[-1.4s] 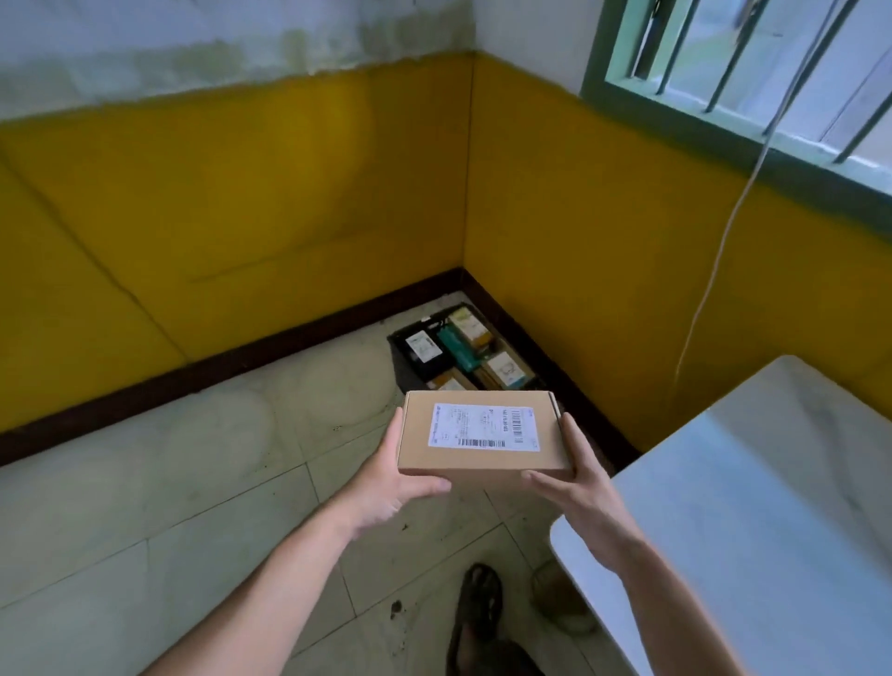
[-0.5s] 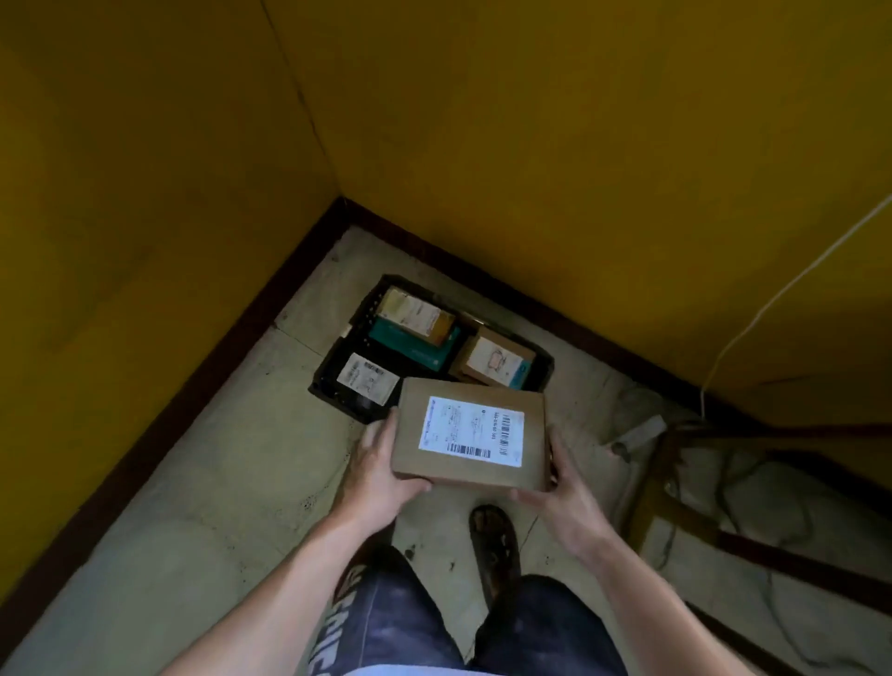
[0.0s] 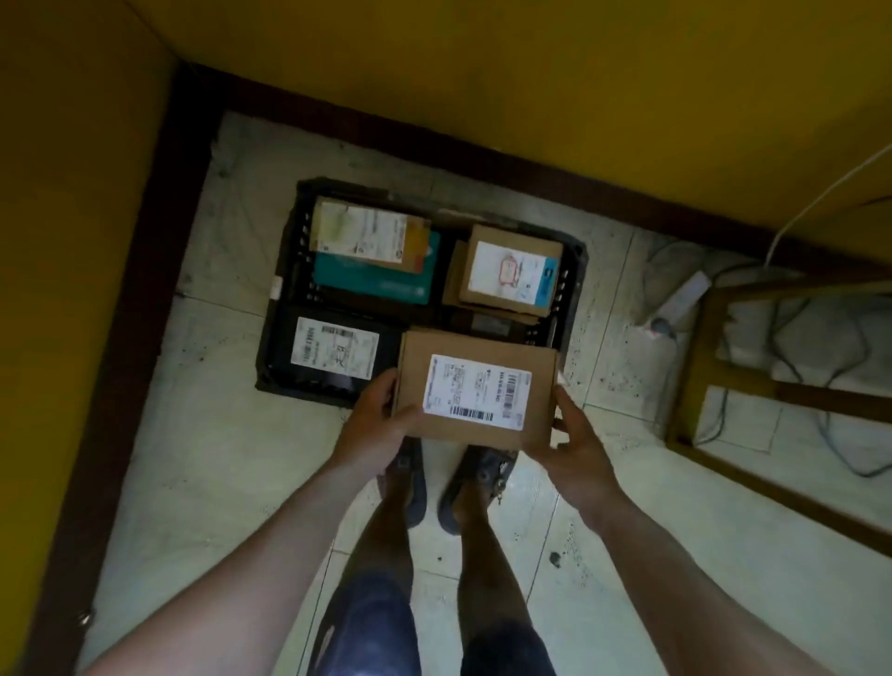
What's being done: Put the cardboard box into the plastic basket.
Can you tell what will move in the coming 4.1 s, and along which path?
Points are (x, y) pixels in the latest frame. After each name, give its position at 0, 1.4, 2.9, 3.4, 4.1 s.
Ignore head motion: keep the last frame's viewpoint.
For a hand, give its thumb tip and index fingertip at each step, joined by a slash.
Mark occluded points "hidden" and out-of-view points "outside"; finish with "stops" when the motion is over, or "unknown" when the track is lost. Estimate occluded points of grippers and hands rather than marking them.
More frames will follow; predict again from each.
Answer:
left hand: (432, 402)/(422, 369) outside outside outside unknown
right hand: (520, 444)/(534, 388) outside unknown

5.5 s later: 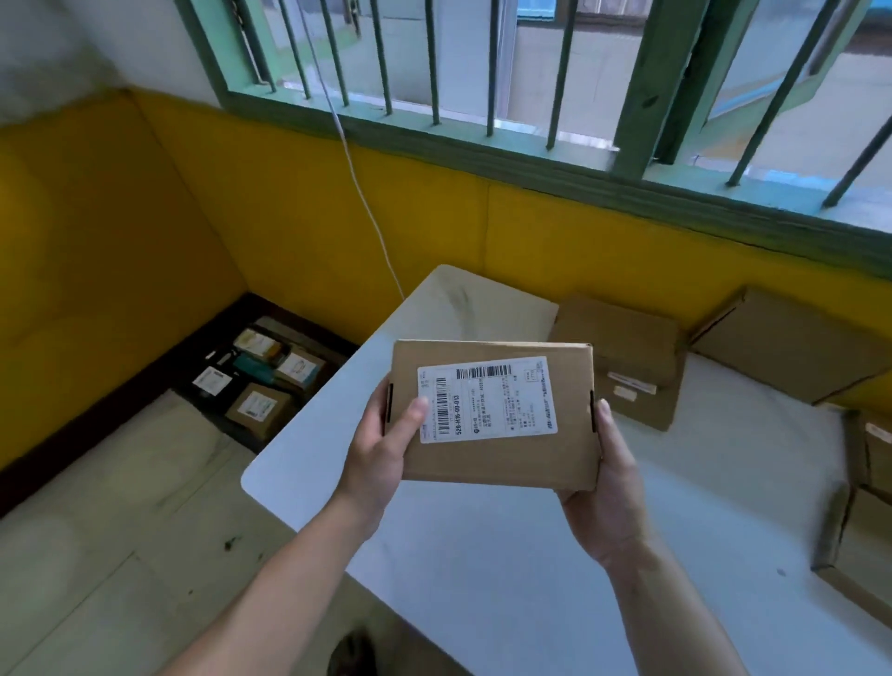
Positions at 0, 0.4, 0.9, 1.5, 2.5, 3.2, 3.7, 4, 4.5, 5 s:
brown cardboard box with white label: (493, 414) (228, 432) (126, 399) (162, 316) (226, 345) (251, 345) stops
left hand: (427, 399)/(425, 374) (155, 434)/(163, 427) (46, 426)/(49, 421) (109, 320)/(109, 320) (199, 342)/(203, 331) (221, 339)/(229, 334) (194, 305)/(204, 302) (164, 259)/(178, 261) (170, 278)/(179, 280) (212, 420)/(231, 427)
right hand: (592, 399)/(544, 386) (283, 405)/(303, 392) (171, 369)/(192, 363) (192, 297)/(211, 297) (235, 350)/(240, 343) (251, 350)/(265, 349) (218, 320)/(236, 321) (172, 281)/(194, 285) (152, 306)/(182, 312) (203, 483)/(247, 491)

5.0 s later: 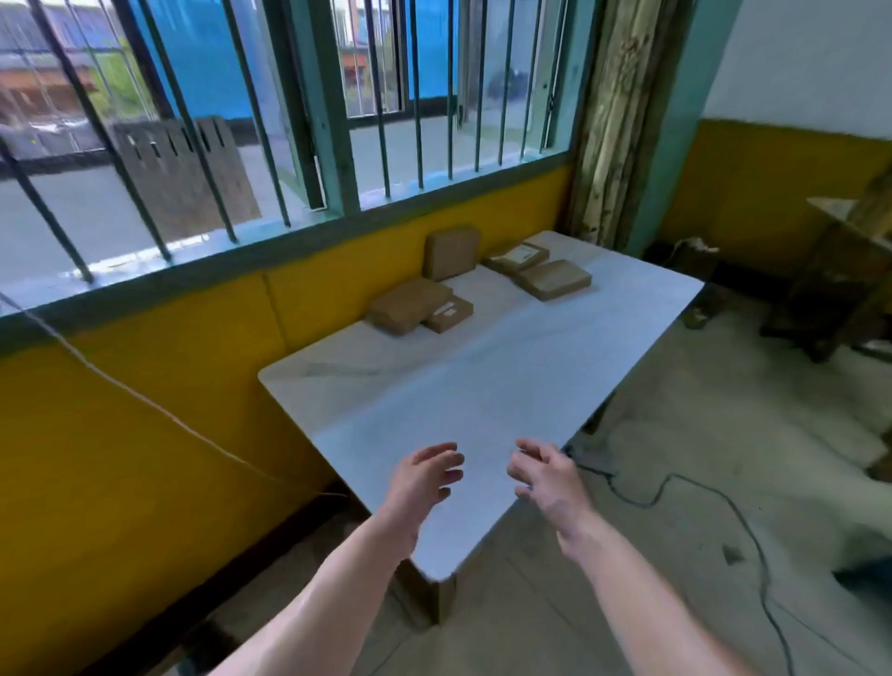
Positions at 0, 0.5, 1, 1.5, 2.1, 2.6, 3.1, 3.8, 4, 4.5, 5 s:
brown cardboard box with white label: (553, 279) (553, 279) (553, 279) (555, 276) (549, 268) (546, 265) (539, 251) (529, 266) (514, 317) (432, 497) (254, 657)
left hand: (454, 454)/(460, 446) (527, 349)/(530, 346) (553, 296)/(553, 294) (557, 277)/(537, 286) (548, 271)/(533, 263) (533, 250)/(528, 243) (523, 234)/(507, 239) (535, 257)/(512, 260) (526, 322)/(507, 322) (475, 564)/(449, 577) outside
right hand: (510, 454)/(513, 441) (564, 351)/(563, 348) (582, 288)/(579, 291) (596, 267)/(594, 266) (584, 256)/(576, 246) (568, 232)/(564, 230) (563, 211)/(555, 209) (542, 228)/(532, 227) (516, 271)/(506, 272) (415, 421)/(395, 427) (245, 562)/(235, 556)

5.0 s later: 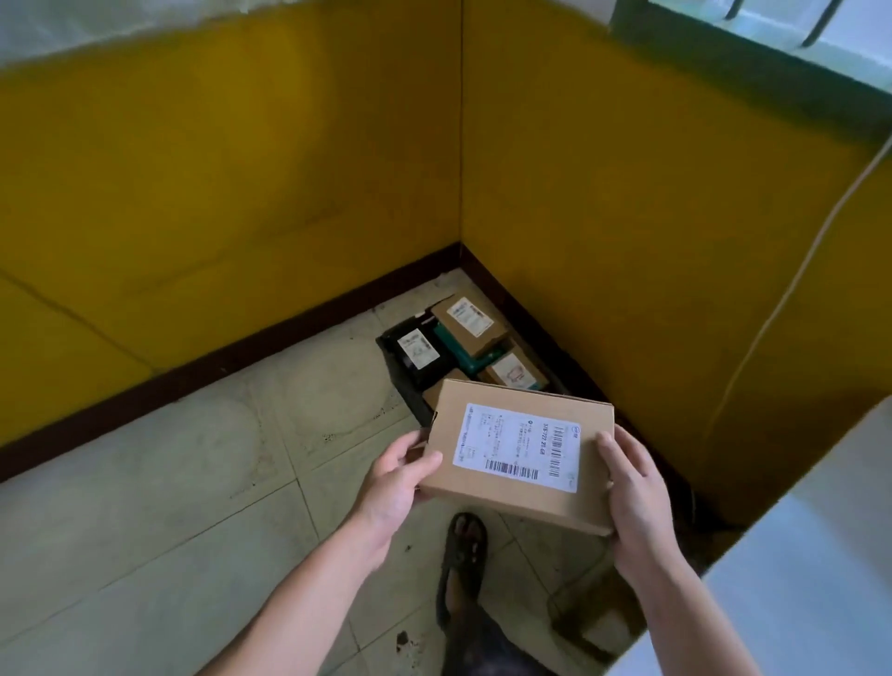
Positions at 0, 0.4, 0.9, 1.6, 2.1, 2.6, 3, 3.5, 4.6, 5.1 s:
brown cardboard box with white label: (520, 453) (495, 373) (468, 382) (468, 396) stops
left hand: (437, 454)/(429, 429) (438, 361)/(435, 346) (446, 361)/(452, 360) (457, 352)/(460, 355) (554, 378)/(567, 384) outside outside unknown
right hand: (602, 432)/(608, 420) (543, 375)/(553, 381) (495, 393)/(503, 393) (498, 397)/(506, 403) (604, 438)/(616, 436) outside unknown

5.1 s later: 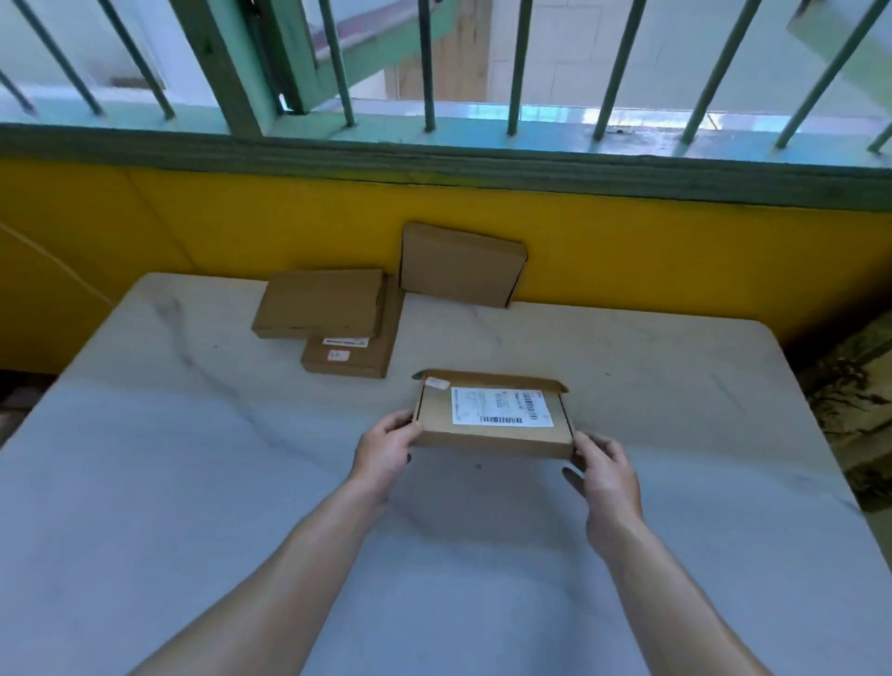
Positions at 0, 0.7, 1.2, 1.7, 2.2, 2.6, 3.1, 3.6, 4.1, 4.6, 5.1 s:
cardboard box with white label and red sticker: (493, 413) (297, 381) (299, 363) (72, 457) outside outside outside outside outside outside outside
left hand: (423, 423)/(422, 407) (96, 512)/(111, 434) (66, 538)/(69, 441) outside outside outside outside outside outside outside outside
right hand: (576, 434)/(575, 435) (417, 487)/(411, 480) (456, 474)/(452, 454) (194, 484)/(177, 477) outside outside outside outside outside outside outside

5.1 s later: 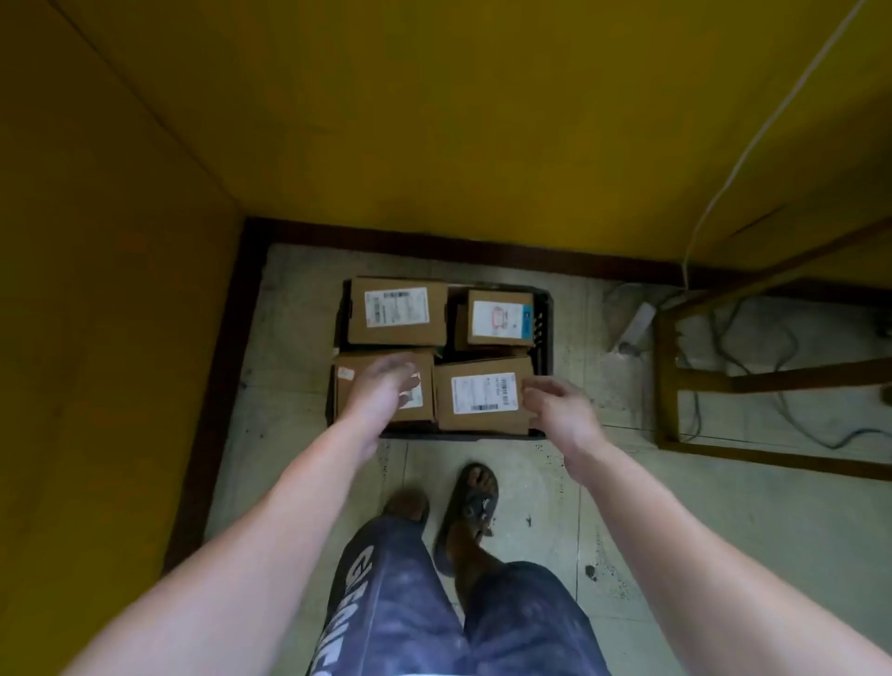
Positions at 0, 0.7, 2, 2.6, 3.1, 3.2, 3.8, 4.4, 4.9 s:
left hand: (413, 366)/(419, 357) outside outside outside outside outside outside outside unknown
right hand: (525, 392)/(519, 378) outside outside outside outside outside outside outside unknown

